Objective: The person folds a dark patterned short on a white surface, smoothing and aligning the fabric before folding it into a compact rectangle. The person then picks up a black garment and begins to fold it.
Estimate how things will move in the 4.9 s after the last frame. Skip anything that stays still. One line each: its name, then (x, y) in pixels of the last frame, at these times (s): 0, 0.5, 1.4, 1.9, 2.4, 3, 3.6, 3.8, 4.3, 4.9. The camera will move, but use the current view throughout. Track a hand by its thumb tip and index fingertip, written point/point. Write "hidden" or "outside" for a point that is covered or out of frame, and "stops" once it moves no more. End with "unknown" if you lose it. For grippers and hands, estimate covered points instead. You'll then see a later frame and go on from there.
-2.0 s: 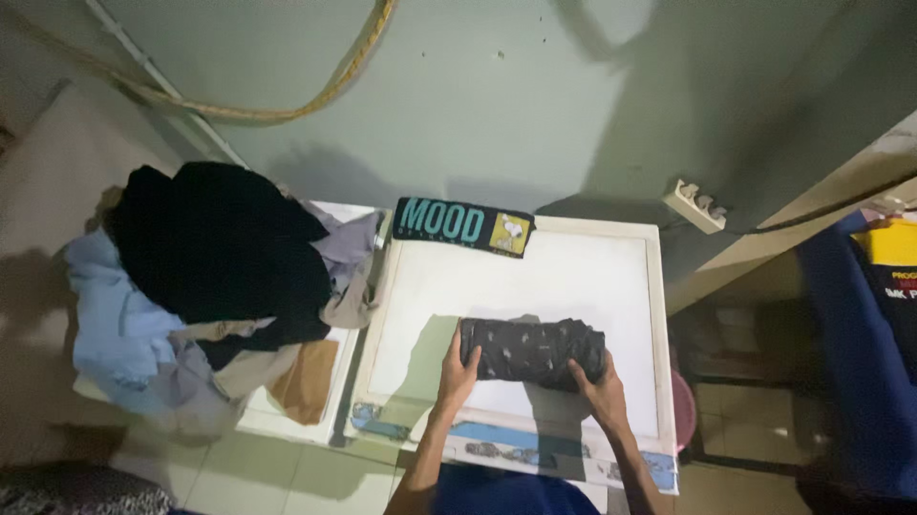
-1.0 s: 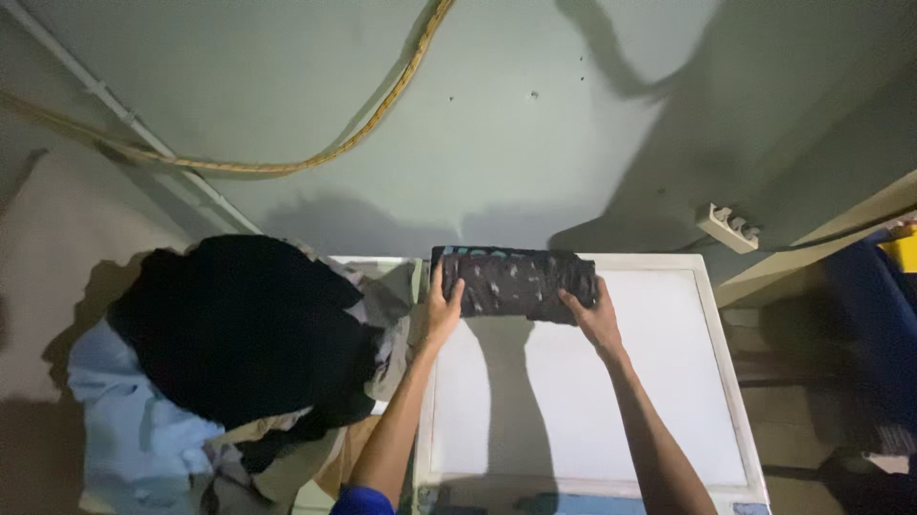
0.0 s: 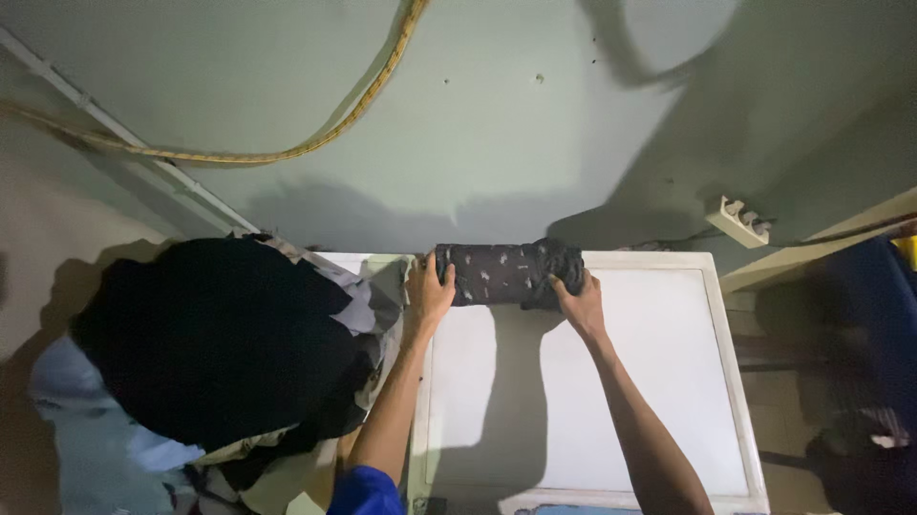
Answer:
dark patterned shorts: (509, 275) (508, 277) (506, 262) (507, 269) (479, 272) stops
left hand: (452, 266)/(433, 249) (450, 266)/(437, 252) (450, 244)/(437, 230) (448, 258)/(436, 247) (450, 309)/(448, 294) (501, 436)/(506, 424) (535, 491)/(538, 472) outside/(534, 496) outside outside
right hand: (550, 277)/(573, 270) (543, 280)/(567, 272) (549, 259)/(566, 255) (551, 271)/(569, 270) (567, 317)/(590, 296) (585, 437)/(579, 422) (620, 481)/(612, 465) (619, 492)/(607, 475) (582, 506)/(570, 491) (386, 471)/(378, 456)

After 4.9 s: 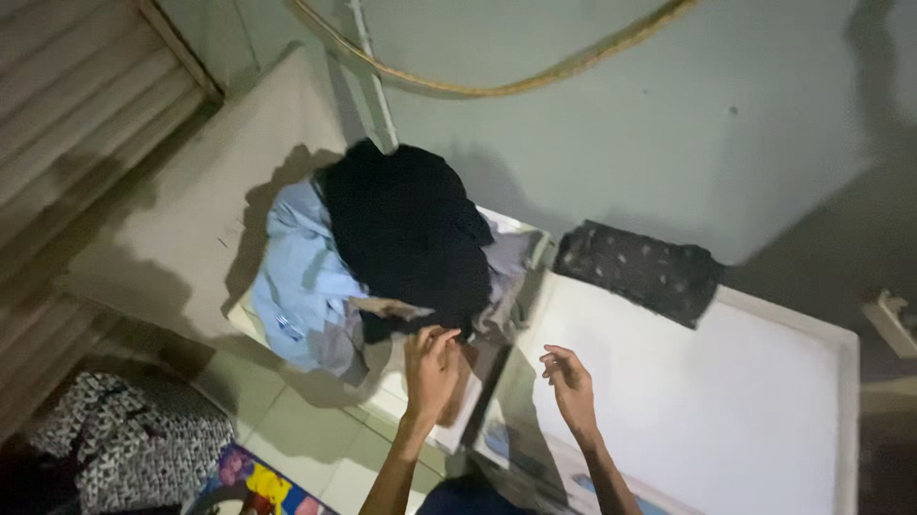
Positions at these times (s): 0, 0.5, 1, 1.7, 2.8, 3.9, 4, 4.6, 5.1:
black garment: (418, 243) (422, 218) (426, 228) (510, 330) (618, 407) (687, 437) (689, 442) (675, 426) (672, 424)
left hand: (453, 346)/(455, 337) (376, 217)/(367, 199) (403, 227)/(401, 225) (518, 328)/(528, 304) (711, 442)/(740, 400) (718, 413)/(700, 372) (704, 400)/(691, 374) (669, 369)/(655, 359) (658, 346)/(641, 322)
right hand: (550, 363)/(545, 350) (442, 251)/(444, 243) (454, 260)/(451, 254) (569, 339)/(551, 323) (724, 446)/(765, 418) (727, 442)/(734, 418) (725, 437)/(727, 418) (795, 408)/(793, 383) (710, 373)/(712, 350)

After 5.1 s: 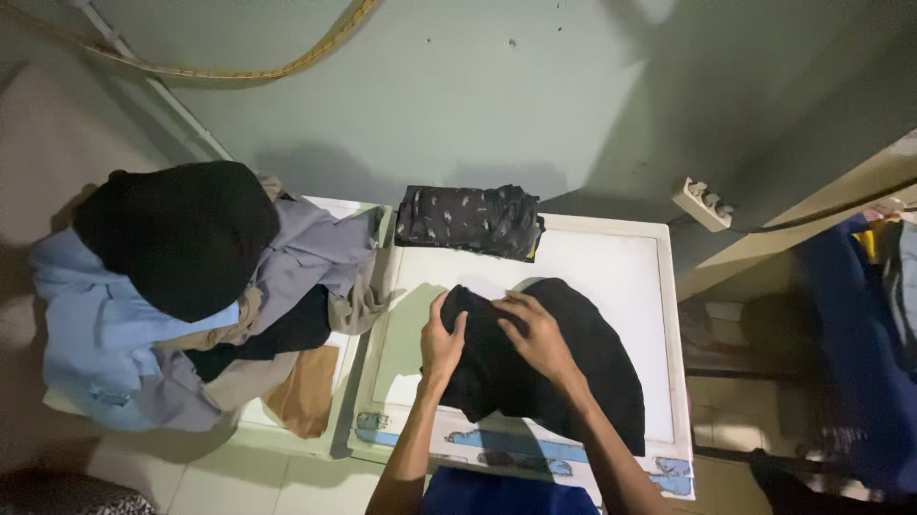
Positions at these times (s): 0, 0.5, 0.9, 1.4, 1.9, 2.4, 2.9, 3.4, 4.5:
black garment: (534, 360) (527, 361) (527, 363) (531, 367) (531, 369) (522, 346) (520, 347) (510, 356) (510, 354)
left hand: (466, 311)/(447, 292) (430, 289)/(429, 282) (483, 338)/(468, 314) (477, 327)/(474, 314) (461, 289)/(462, 281) (513, 331)/(513, 319) (510, 367)/(506, 322) (506, 365)/(490, 343) (526, 343)/(513, 295)
right hand: (503, 323)/(500, 301) (600, 331)/(603, 325) (551, 361)/(562, 357) (531, 342)/(539, 347) (540, 333)/(537, 320) (559, 352)/(582, 318) (579, 321)/(579, 317) (571, 303)/(578, 295) (599, 330)/(612, 295)

